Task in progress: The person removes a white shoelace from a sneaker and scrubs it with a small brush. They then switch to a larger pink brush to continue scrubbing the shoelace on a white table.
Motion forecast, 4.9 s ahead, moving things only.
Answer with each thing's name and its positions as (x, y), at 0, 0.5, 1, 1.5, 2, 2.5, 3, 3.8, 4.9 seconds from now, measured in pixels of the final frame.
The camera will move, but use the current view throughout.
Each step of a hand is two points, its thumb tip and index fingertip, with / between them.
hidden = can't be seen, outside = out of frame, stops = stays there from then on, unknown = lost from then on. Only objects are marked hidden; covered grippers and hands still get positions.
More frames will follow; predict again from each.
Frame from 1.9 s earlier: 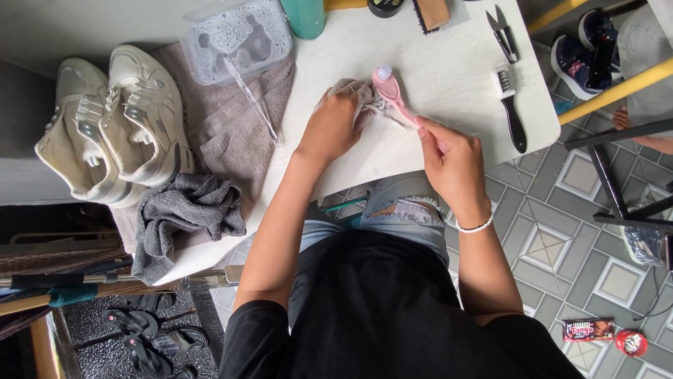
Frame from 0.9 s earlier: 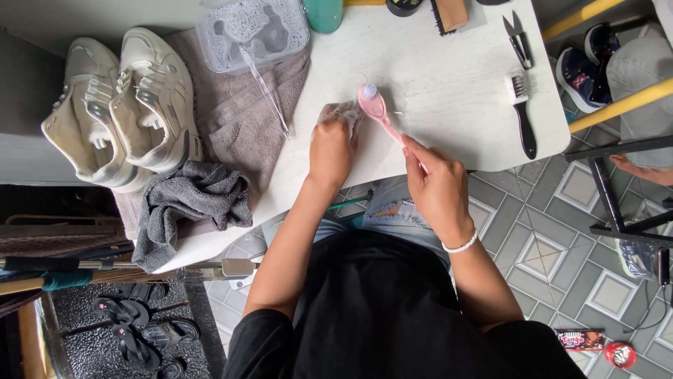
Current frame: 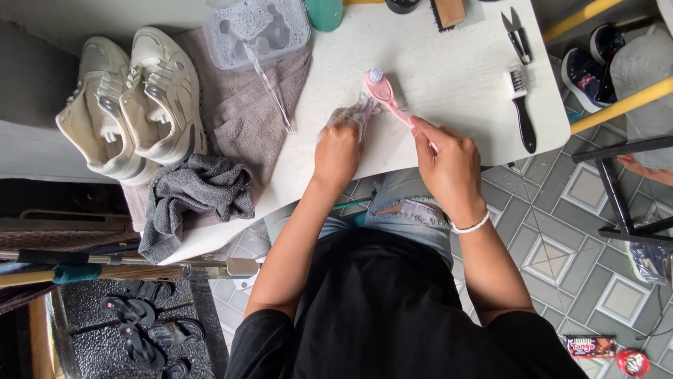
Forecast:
pink long-handled brush: (401, 114) (401, 112) (405, 107) (400, 120) (398, 125) (405, 112) (416, 102) (388, 109) (389, 108)
left hand: (357, 135)/(352, 128) (357, 138)/(350, 132) (357, 130)/(355, 125) (361, 123)/(354, 126) (358, 123)/(355, 123) (354, 122)/(350, 119) (353, 127)/(339, 128) (362, 121)/(362, 120) (357, 126)/(358, 124)
right hand: (419, 130)/(410, 119) (421, 128)/(411, 116) (423, 126)/(411, 116) (425, 137)/(413, 128) (425, 140)/(414, 131) (427, 130)/(417, 120) (433, 119)/(425, 109) (407, 127)/(401, 116) (408, 126)/(402, 115)

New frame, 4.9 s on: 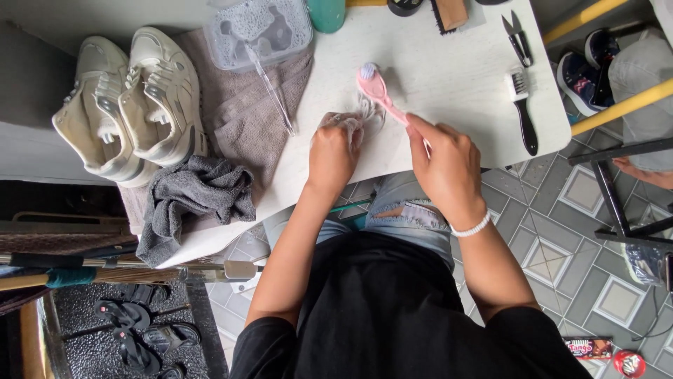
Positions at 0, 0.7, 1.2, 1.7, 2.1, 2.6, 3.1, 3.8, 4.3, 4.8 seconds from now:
pink long-handled brush: (393, 109) (402, 92) (393, 147) (419, 136) (396, 131) (390, 113) (405, 115) (394, 143) (393, 114) (389, 111)
white shoelace bundle: (357, 117) (362, 109) (361, 97) (368, 103) (360, 102) (357, 108) (361, 105) (367, 95) (357, 105) (352, 102)
left hand: (360, 128)/(361, 126) (360, 125)/(359, 122) (358, 110)/(362, 102) (366, 123)/(368, 109) (365, 126)/(360, 119) (368, 126)/(364, 120) (361, 121)/(359, 117) (368, 113)/(361, 107) stops
right hand: (413, 128)/(407, 118) (422, 105)/(411, 96) (414, 167)/(405, 156) (439, 160)/(430, 146) (413, 155)/(407, 141) (405, 137)/(399, 121) (424, 138)/(417, 123) (411, 165)/(402, 150) (412, 141)/(406, 126) (405, 135)/(399, 120)

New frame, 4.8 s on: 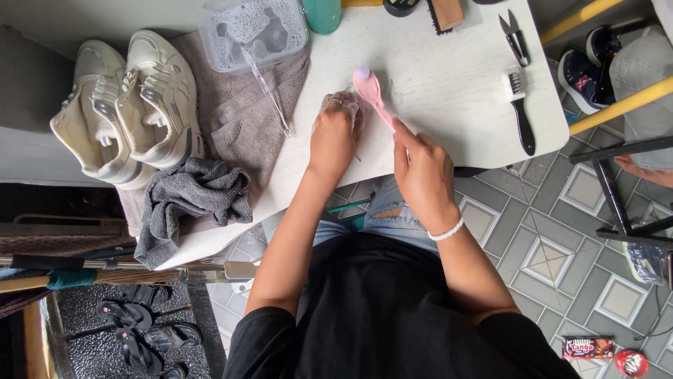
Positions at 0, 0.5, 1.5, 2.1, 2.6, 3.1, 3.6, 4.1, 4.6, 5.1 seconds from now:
pink long-handled brush: (384, 114) (386, 100) (413, 122) (398, 131) (383, 113) (380, 109) (380, 127) (372, 135) (373, 133) (380, 130)
white shoelace bundle: (348, 105) (352, 108) (368, 106) (359, 102) (350, 106) (346, 104) (342, 90) (341, 130) (342, 128) (346, 122)
left hand: (362, 118)/(353, 112) (366, 119)/(358, 115) (358, 124)/(361, 117) (365, 124)/(361, 121) (356, 119)/(356, 111) (350, 117)/(347, 116) (347, 107)/(338, 107) (352, 140)/(349, 133) (355, 143)/(348, 131) (362, 135)/(354, 119)
right hand: (400, 137)/(394, 123) (401, 121)/(395, 108) (423, 150)/(421, 135) (419, 154)/(411, 141) (402, 138)/(395, 123) (398, 133)/(390, 120) (398, 147)/(390, 133) (388, 158)/(380, 141) (386, 156)/(380, 139) (392, 154)/(387, 139)

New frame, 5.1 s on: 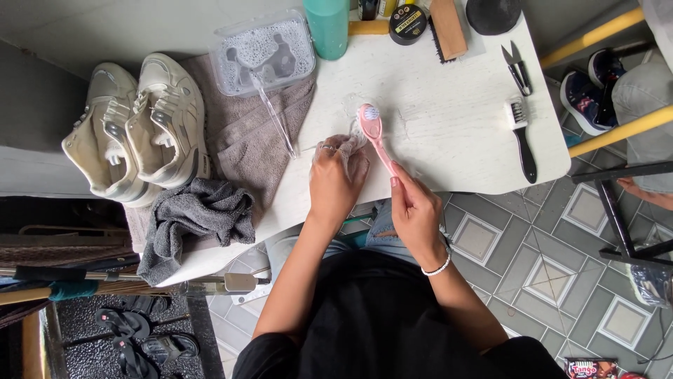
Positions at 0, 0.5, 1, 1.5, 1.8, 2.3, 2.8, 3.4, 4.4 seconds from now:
pink long-handled brush: (383, 155) (393, 150) (399, 148) (420, 150) (417, 149) (415, 153) (418, 152) (421, 151) (393, 161)
white shoelace bundle: (349, 144) (354, 123) (353, 118) (360, 102) (340, 130) (348, 126) (364, 102) (363, 129) (368, 115)
left hand: (365, 157)/(357, 141) (370, 139)/(364, 112) (344, 83)/(355, 104) (379, 95)/(365, 106) (357, 150)/(331, 125) (368, 134)/(348, 124) (372, 102)/(372, 90) (373, 143)/(353, 115) (357, 96)/(368, 93)
right hand: (394, 179)/(389, 163) (408, 179)/(403, 165) (414, 178)/(410, 161) (434, 180)/(431, 162) (431, 179)/(427, 163) (429, 181)/(425, 167) (431, 183)/(431, 166) (436, 177)/(432, 161) (411, 190)/(404, 172)

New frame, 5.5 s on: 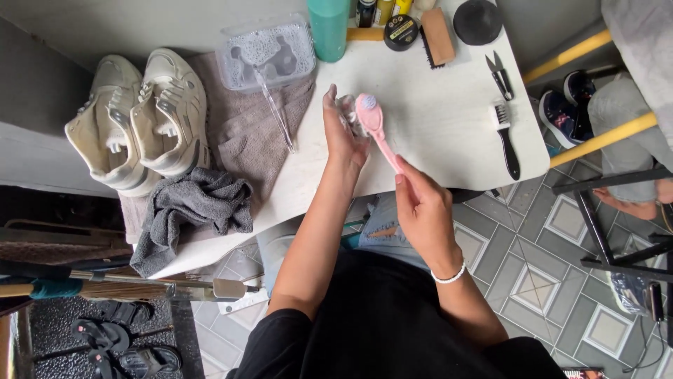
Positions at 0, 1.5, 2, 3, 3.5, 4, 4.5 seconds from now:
pink long-handled brush: (386, 148) (394, 138) (379, 160) (393, 138) (403, 139) (386, 140) (405, 145)
white shoelace bundle: (352, 118) (372, 121) (355, 100) (360, 111) (354, 103) (365, 109) (358, 108)
left hand: (332, 82)/(354, 90) (366, 89)/(380, 93) (353, 80)/(363, 79) (353, 95)/(366, 86) (346, 83)/(352, 71) (358, 79)/(378, 90) (325, 73)/(356, 100)
right hand: (400, 173)/(395, 156) (405, 171)/(400, 154) (397, 186)/(391, 170) (412, 172)/(406, 158) (419, 175)/(413, 159) (402, 172)/(397, 160) (423, 180)/(418, 166)

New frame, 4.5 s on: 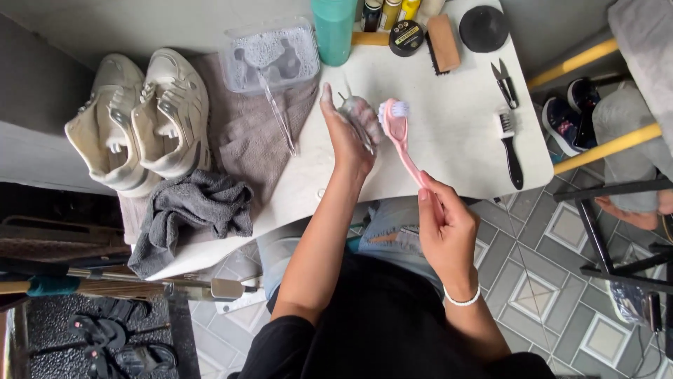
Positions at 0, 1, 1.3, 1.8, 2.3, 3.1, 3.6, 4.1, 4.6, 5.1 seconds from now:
pink long-handled brush: (407, 160) (398, 164) (400, 159) (391, 169) (395, 162) (391, 172) (397, 157) (403, 162) (400, 167) (404, 159)
white shoelace bundle: (361, 121) (374, 118) (375, 134) (365, 127) (368, 126) (365, 116) (365, 130) (363, 128) (357, 122) (365, 120)
left hand: (329, 85)/(360, 112) (361, 92)/(382, 107) (376, 105)/(386, 115) (367, 105)/(380, 112) (368, 102)/(379, 109) (361, 105)/(376, 112) (364, 109)/(377, 110) (378, 123)/(373, 117) stops
right hand: (424, 196)/(419, 182) (411, 195)/(407, 187) (414, 188)/(410, 183) (409, 193)/(403, 189) (408, 187)/(401, 183) (410, 199)/(402, 195) (420, 182)/(410, 170) (423, 185)/(413, 176) (421, 188)/(411, 179) (424, 181)/(415, 170)

